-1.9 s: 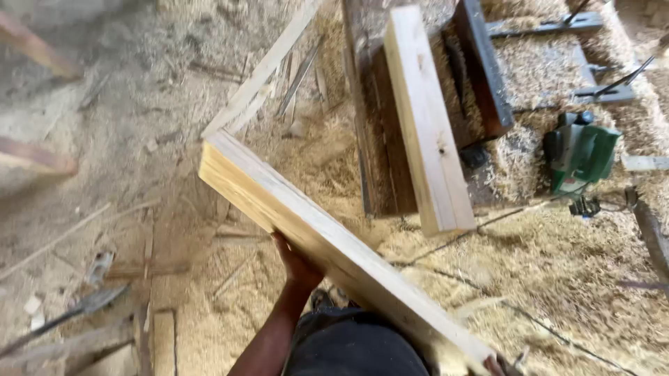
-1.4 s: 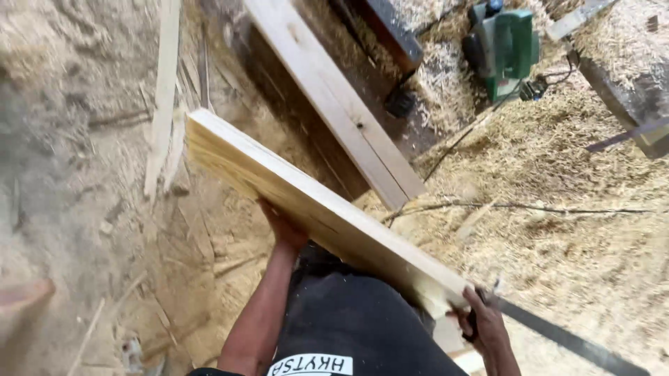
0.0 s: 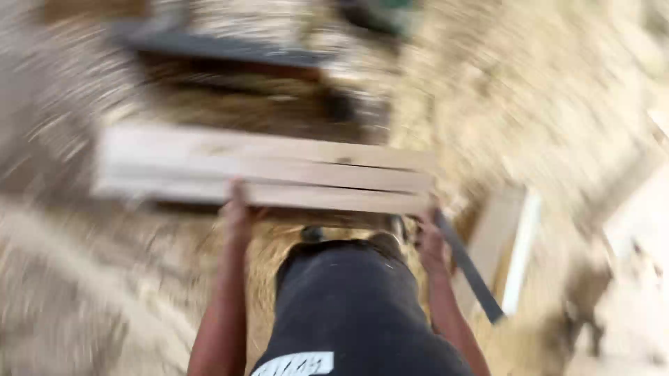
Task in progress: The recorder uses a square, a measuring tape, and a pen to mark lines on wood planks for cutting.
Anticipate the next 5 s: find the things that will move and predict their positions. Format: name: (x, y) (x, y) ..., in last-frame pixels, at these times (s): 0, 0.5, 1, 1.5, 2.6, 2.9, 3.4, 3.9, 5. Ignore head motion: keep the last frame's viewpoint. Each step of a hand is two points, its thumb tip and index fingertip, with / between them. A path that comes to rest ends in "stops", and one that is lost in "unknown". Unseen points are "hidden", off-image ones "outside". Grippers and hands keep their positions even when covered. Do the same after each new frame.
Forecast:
pale wood plank: (267, 195) (318, 215) (312, 217) (315, 216) (300, 216) (326, 203) (310, 192) (320, 191) (291, 211)
wood plank with dark knot: (274, 146) (274, 146) (274, 146) (274, 146) (274, 146) (274, 146) (274, 146) (274, 146) (295, 166)
smooth pale wood plank: (270, 171) (270, 171) (270, 171) (270, 171) (270, 171) (270, 171) (270, 171) (270, 171) (293, 189)
metal try square: (463, 261) (475, 285) (438, 298) (436, 298) (465, 255) (482, 272) (448, 288) (285, 154) (329, 220)
white ballpoint pen: (474, 220) (472, 227) (446, 238) (441, 236) (455, 236) (467, 247) (489, 229) (314, 116) (315, 156)
left hand: (239, 187)/(249, 183) (126, 157)/(118, 172) (134, 157)/(130, 167) (138, 158)/(126, 164) (284, 214)/(266, 146) (323, 223)/(345, 171) (258, 205)/(249, 184) (286, 183)/(309, 173) (316, 207)/(329, 201)
right hand: (429, 221)/(423, 219) (432, 237)/(470, 214) (421, 246)/(437, 221) (418, 240)/(433, 219) (437, 241)/(431, 237) (447, 246)/(437, 245) (468, 227)/(460, 227) (318, 140)/(336, 141) (338, 167)/(320, 153)

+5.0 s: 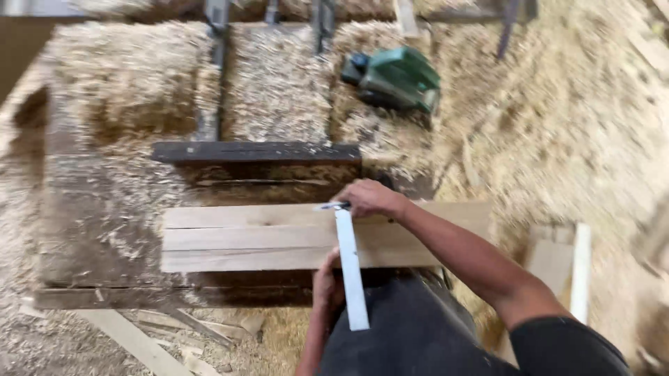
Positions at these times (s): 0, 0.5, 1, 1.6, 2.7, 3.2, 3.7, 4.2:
pale wood plank: (314, 259) (317, 242) (369, 272) (330, 253) (332, 228) hidden hidden hidden
wood plank with dark knot: (314, 216) (319, 204) (319, 204) (305, 194) (332, 189) hidden hidden hidden
smooth pale wood plank: (314, 237) (313, 224) (313, 224) (300, 217) (331, 208) hidden hidden hidden
metal try square: (350, 263) (456, 205) (479, 220) (458, 209) (487, 362) (548, 316) (514, 298) (607, 253)
white ballpoint pen: (330, 206) (505, 162) hidden hidden (476, 367) hidden hidden hidden
left hand: (337, 252)/(349, 245) (331, 235)/(337, 235) (387, 292)/(363, 249) (401, 272)/(430, 208) unknown
right hand: (352, 213)/(334, 202) (491, 184)/(485, 177) (467, 228)/(450, 235) (445, 213)/(432, 230) (462, 354)/(460, 360) (532, 311)/(524, 314) (503, 292)/(499, 293) (599, 232)/(586, 232)

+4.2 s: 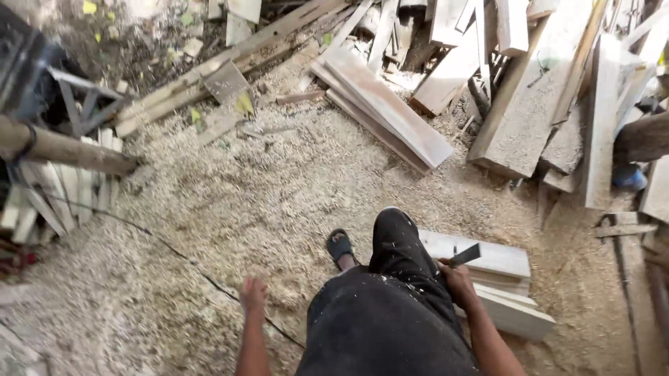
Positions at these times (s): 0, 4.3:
long pale wood plank: (389, 108) (418, 43)
metal try square: (462, 257) (368, 161)
left hand: (259, 271)/(251, 268) (425, 28)/(424, 36)
right hand: (438, 262)/(436, 266) (379, 138)/(379, 136)

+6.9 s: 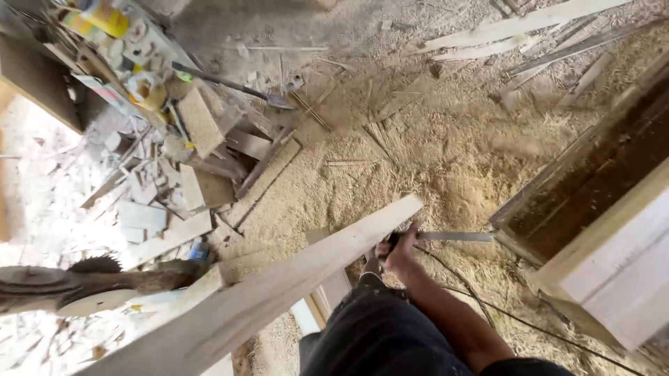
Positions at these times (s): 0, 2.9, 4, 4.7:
long pale wood plank: (256, 298) outside (509, 83) (597, 41)
metal try square: (447, 236) outside (383, 92) (394, 186)
white ballpoint pen: hidden outside (463, 126) hidden
right hand: (415, 219)/(383, 232) outside (459, 100)/(477, 98) (452, 181)/(457, 160)

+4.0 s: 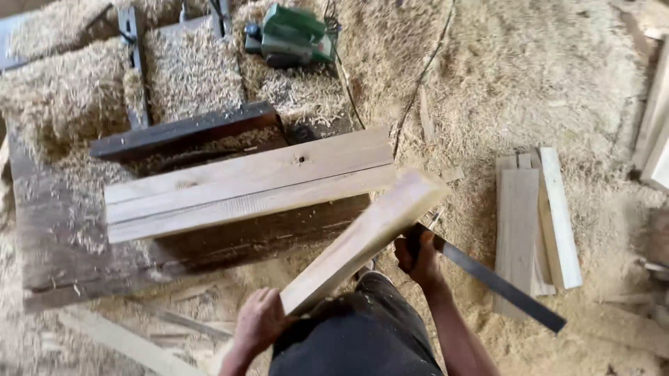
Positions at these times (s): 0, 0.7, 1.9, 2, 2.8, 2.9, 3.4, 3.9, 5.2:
long pale wood plank: (350, 249) (282, 240) (286, 241) (278, 241) stops
metal try square: (489, 279) (469, 223) (450, 197) (461, 192) (460, 208) (485, 219) (366, 216) (404, 195) (405, 194)
white ballpoint pen: (434, 221) hidden hidden hidden (465, 232) (492, 245) (424, 237) (420, 242) (444, 250)
left hand: (298, 324)/(280, 296) (263, 251)/(256, 228) (154, 262)/(123, 262) (158, 270)/(128, 251) (134, 247)/(107, 260) (167, 231)/(131, 236) (394, 257)/(387, 222) (391, 256)/(395, 209) (389, 255)/(405, 207)
right hand: (429, 240)/(402, 241) (417, 207)/(407, 219) (380, 196)/(370, 195) (408, 203)/(398, 201) (449, 229)/(446, 229) (468, 241)/(466, 236) (414, 246)/(405, 244) (401, 241)/(394, 249) (427, 246)/(421, 248)

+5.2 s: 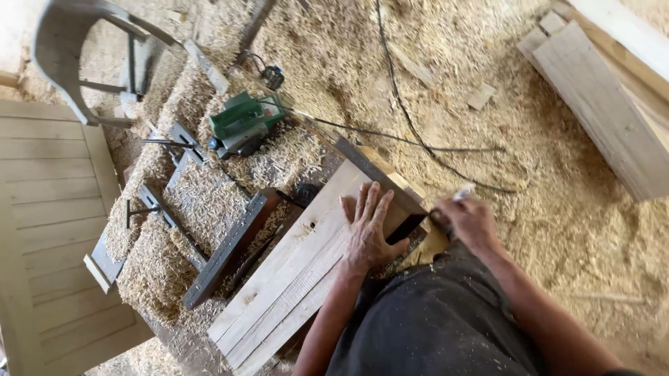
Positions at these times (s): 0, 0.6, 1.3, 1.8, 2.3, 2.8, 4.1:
white ballpoint pen: (458, 195) (391, 146) (398, 150) (401, 156) (410, 163) (436, 185) (472, 211)
left hand: (405, 239)/(389, 189) (406, 235)/(391, 183) (405, 232)/(388, 180) (405, 230)/(386, 180) (401, 230)/(386, 179) (400, 230)/(385, 180) (405, 224)/(399, 191)
right hand: (438, 203)/(436, 205) (373, 141)/(369, 138) (382, 147)/(381, 151) (384, 153)/(388, 161) (397, 161)/(396, 168) (418, 178)/(412, 180) (454, 215)/(464, 230)

